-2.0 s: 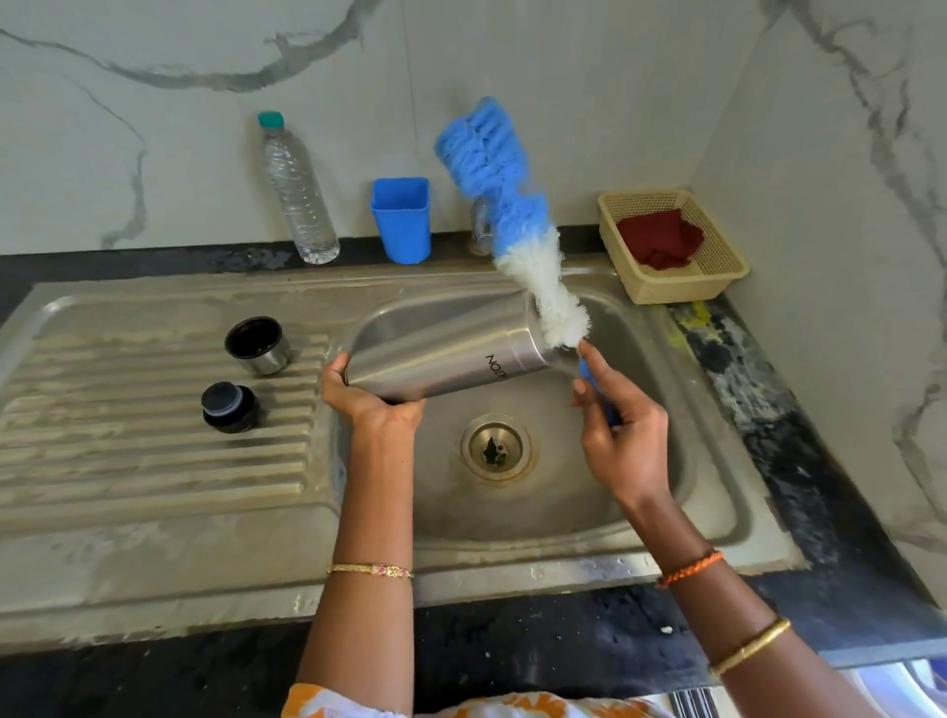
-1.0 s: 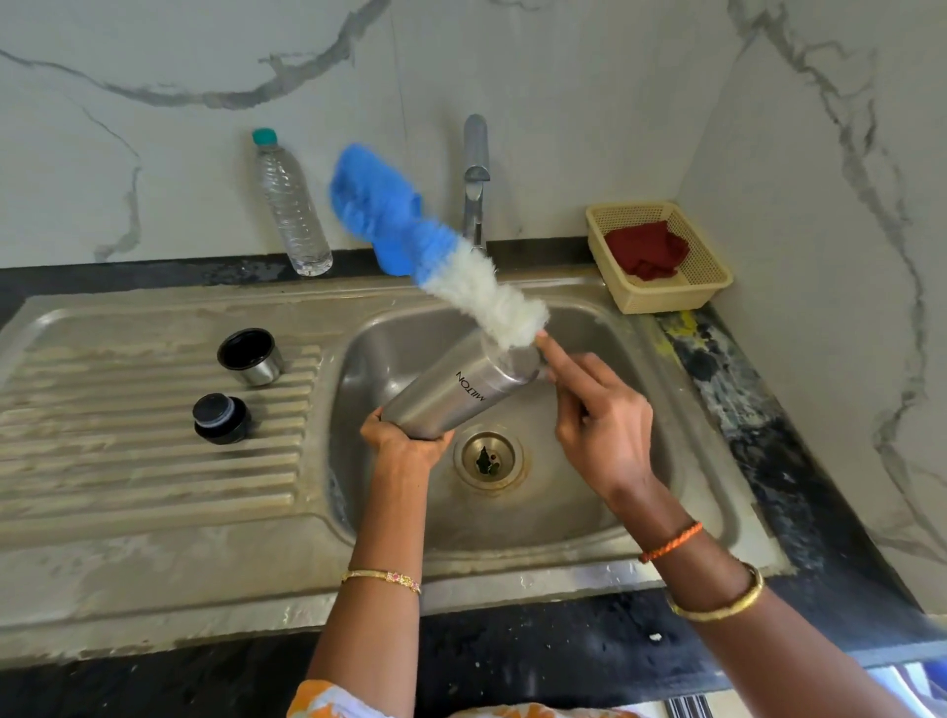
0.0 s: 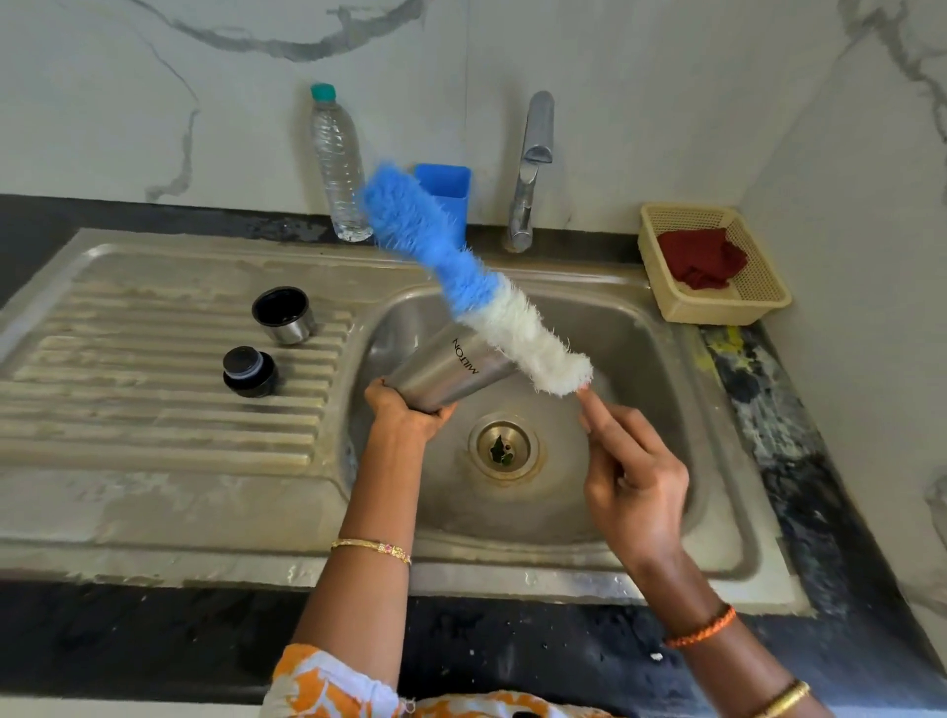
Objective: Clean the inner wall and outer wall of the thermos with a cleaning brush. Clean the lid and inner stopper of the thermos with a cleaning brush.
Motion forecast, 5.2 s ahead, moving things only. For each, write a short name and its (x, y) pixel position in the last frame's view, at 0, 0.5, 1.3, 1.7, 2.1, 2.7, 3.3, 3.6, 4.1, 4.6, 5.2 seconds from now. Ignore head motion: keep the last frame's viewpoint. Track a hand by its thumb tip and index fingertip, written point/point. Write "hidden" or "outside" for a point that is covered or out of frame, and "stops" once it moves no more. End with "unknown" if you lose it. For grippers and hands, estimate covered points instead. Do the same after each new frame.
stainless steel thermos body: (448, 369) (446, 353) (393, 300) (392, 286) (407, 277) (422, 282) (431, 364) (321, 355) (38, 266) (83, 266) (89, 270)
blue and white bottle brush: (521, 335) (526, 315) (502, 108) (473, 123) (483, 144) (476, 132) stops
left hand: (394, 378)/(428, 363) (347, 313)/(347, 338) (394, 187)/(362, 177) (398, 184)/(369, 171) (418, 196)/(394, 175) (437, 189)/(411, 176) (445, 248)/(407, 226) (325, 299)/(264, 237) (23, 289)/(33, 252) (88, 324)/(72, 267) (102, 341)/(34, 314)
right hand: (602, 429)/(594, 383) (601, 425)/(591, 378) outside/(520, 9) (481, 21)/(488, 18) (510, 54)/(501, 47) (488, 25)/(466, 30) (427, 414)/(419, 322) (313, 399)/(319, 298) (30, 312)/(67, 238) (59, 308)/(94, 245) (81, 308)/(134, 255)

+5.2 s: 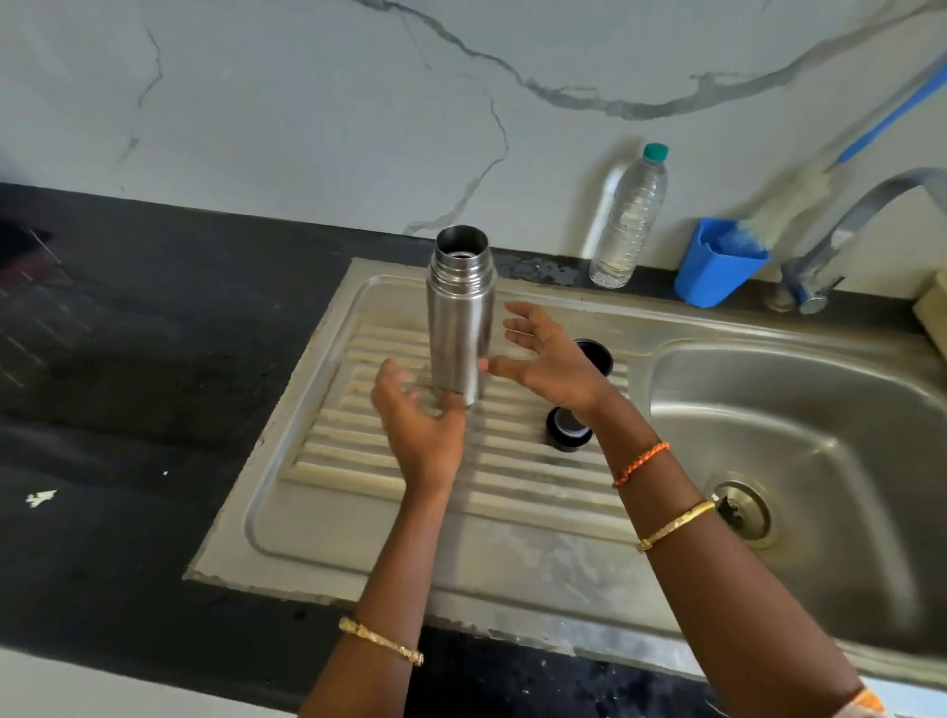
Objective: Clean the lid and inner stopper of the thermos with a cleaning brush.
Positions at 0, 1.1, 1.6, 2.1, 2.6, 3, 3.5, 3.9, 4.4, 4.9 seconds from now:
blue and white bottle brush: (799, 195) (810, 174) (929, 134) (829, 402) (884, 416) (830, 466) (782, 467) (864, 492) (858, 467) (864, 462)
steel cup-shaped thermos lid: (595, 358) (595, 358) (595, 358) (597, 356) (683, 416) (721, 443) (707, 442) (711, 427) (759, 424) (761, 387)
left hand: (461, 389)/(400, 357) (741, 281)/(708, 269) (739, 297)/(711, 279) (615, 377)/(593, 364) (681, 394)/(675, 400) (756, 384)/(736, 411) (752, 382)/(685, 404) (714, 424)/(713, 417) (761, 418)/(778, 406) (766, 399)/(765, 380)
right hand: (480, 365)/(500, 310) (918, 86)/(903, 90) outside (902, 364)/(903, 363) outside outside (891, 540)/(873, 516) outside outside outside/(945, 514)

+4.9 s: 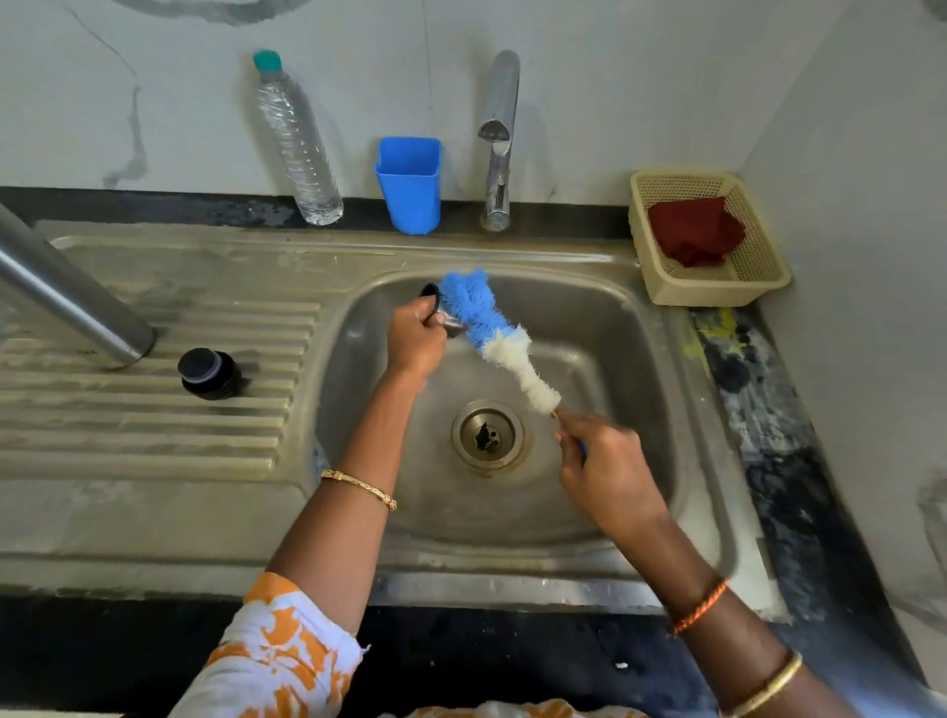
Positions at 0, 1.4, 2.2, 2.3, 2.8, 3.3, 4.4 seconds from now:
blue and white bottle brush: (522, 370) (534, 317) (492, 341) (502, 336) (494, 372) (488, 319) (467, 312)
steel cup-shaped thermos lid: (442, 309) (448, 283) (425, 305) (435, 295) (414, 298) (433, 297) (454, 343)
left hand: (433, 320)/(442, 301) (427, 293)/(450, 276) (400, 290)/(415, 302) (405, 281)/(418, 289) (389, 279)/(406, 278) (400, 287)/(418, 283) (429, 326)/(450, 322)
right hand: (563, 430)/(548, 410) (571, 384)/(570, 361) (534, 402)/(521, 378) (538, 397)/(530, 375) (527, 451)/(525, 424) (515, 400)/(513, 372) (501, 392)/(496, 355)

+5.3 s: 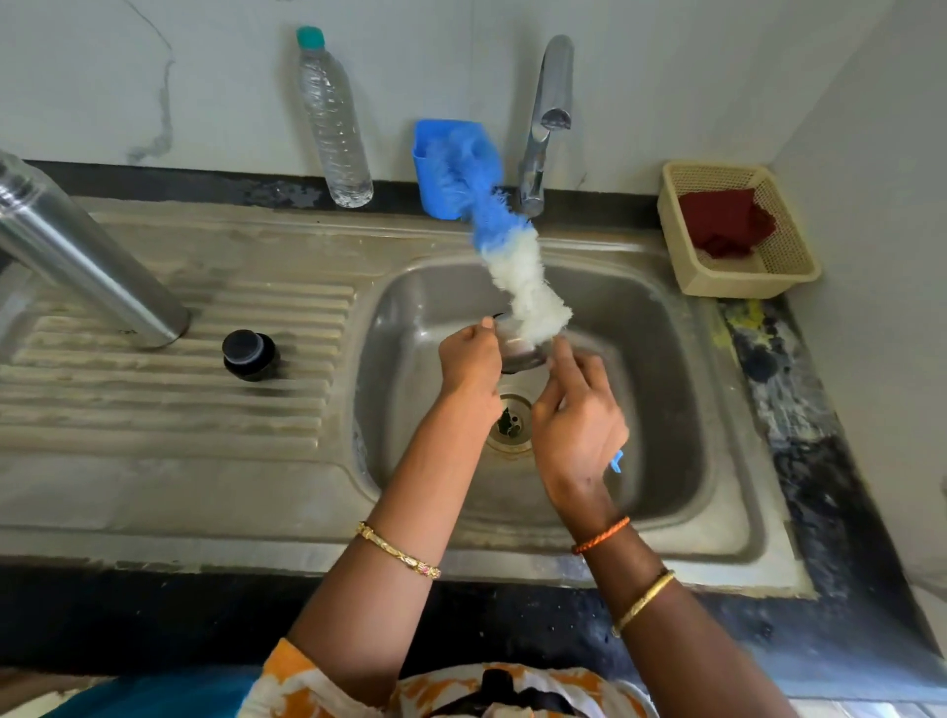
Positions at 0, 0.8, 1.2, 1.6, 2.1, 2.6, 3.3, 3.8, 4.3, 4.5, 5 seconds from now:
blue and white bottle brush: (528, 286) (507, 267) (497, 266) (474, 282) (449, 292) (488, 244) (430, 282) (369, 287) (370, 299) (391, 305) (481, 320)
steel cup-shaped thermos lid: (518, 343) (499, 329) (493, 322) (485, 330) (447, 326) (445, 300) (307, 281) (247, 292) stops
black thermos stopper: (249, 354) (249, 354) (249, 354) (249, 354) (249, 354) (249, 354) (249, 354) (249, 354) (252, 352) (269, 330) (435, 325)
left hand: (490, 322)/(506, 324) (474, 320)/(478, 316) (468, 300)/(473, 298) (458, 304)/(468, 302) (441, 315)/(450, 301) (418, 291)/(447, 275) (295, 299)/(313, 279) (230, 306)/(244, 287) (272, 376)/(249, 327) (285, 348)/(261, 311) (443, 360)/(435, 305)
right hand: (561, 374)/(552, 337) (567, 341)/(552, 301) (561, 344)/(537, 307) (528, 359)/(499, 317) (508, 369)/(480, 329) (498, 337)/(490, 295) (481, 354)/(458, 325) (421, 351)/(401, 325) (414, 354)/(402, 338) (435, 364)/(419, 347) (507, 397)/(501, 367)

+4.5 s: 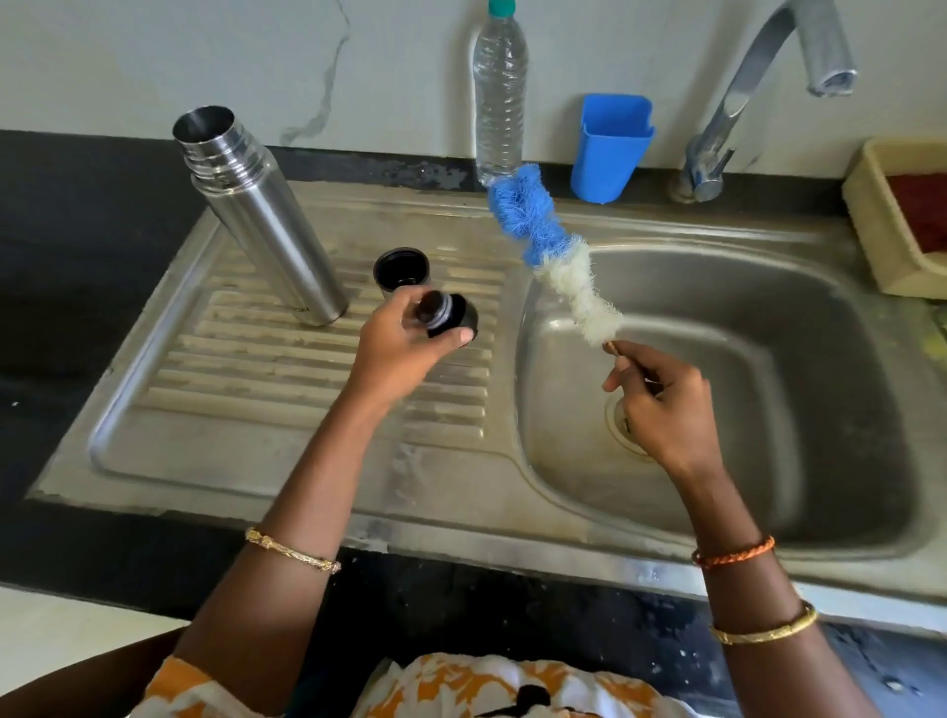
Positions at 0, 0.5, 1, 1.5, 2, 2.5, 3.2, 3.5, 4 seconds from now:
blue and white bottle brush: (580, 293) (694, 314) (747, 298) (710, 286) (678, 299) (649, 320) (672, 279) (678, 279) (675, 291)
black thermos stopper: (447, 314) (631, 317) (688, 319) (648, 301) (602, 292) (581, 302) (600, 293) (604, 289) (582, 272)
left hand: (464, 333)/(439, 294) (641, 355)/(631, 296) (706, 354)/(693, 290) (666, 328)/(643, 277) (631, 319)/(601, 282) (618, 328)/(559, 249) (645, 292)/(611, 278) (594, 260)/(601, 273) (561, 274)/(608, 265)
right hand: (628, 359)/(606, 340) (722, 401)/(712, 367) (800, 381)/(773, 347) (751, 362)/(736, 328) (728, 373)/(711, 340) (697, 397)/(671, 358) (712, 355)/(702, 321) (711, 362)/(707, 323) (690, 382)/(688, 348)

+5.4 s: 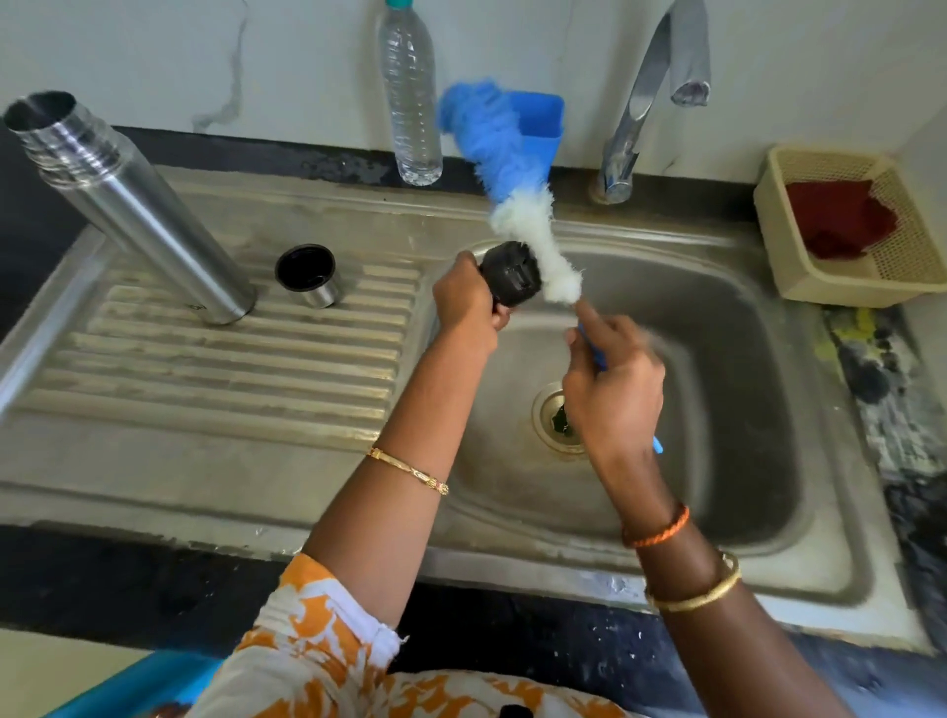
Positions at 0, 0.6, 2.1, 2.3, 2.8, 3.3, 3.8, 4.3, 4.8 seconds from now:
blue and white bottle brush: (539, 249) (534, 201) (532, 303) (548, 284) (516, 268) (514, 286) (521, 266) (505, 299) (549, 290)
black thermos stopper: (509, 274) (538, 275) (472, 283) (502, 295) (502, 298) (458, 274) (491, 290) (484, 321) (525, 339)
left hand: (477, 268)/(492, 276) (516, 264)/(536, 271) (436, 233)/(482, 268) (466, 225)/(517, 285) (474, 255)/(484, 267) (471, 269)/(484, 269) (472, 267)/(489, 283) (463, 309)/(486, 318) (491, 315)/(515, 329)
right hand: (578, 332)/(575, 292) (584, 288)/(575, 244) (562, 378)/(533, 386) (585, 349)/(565, 341) (545, 337)/(523, 352) (555, 367)/(543, 337) (559, 346)/(554, 318) (549, 393)/(545, 357) (583, 378)/(578, 336)

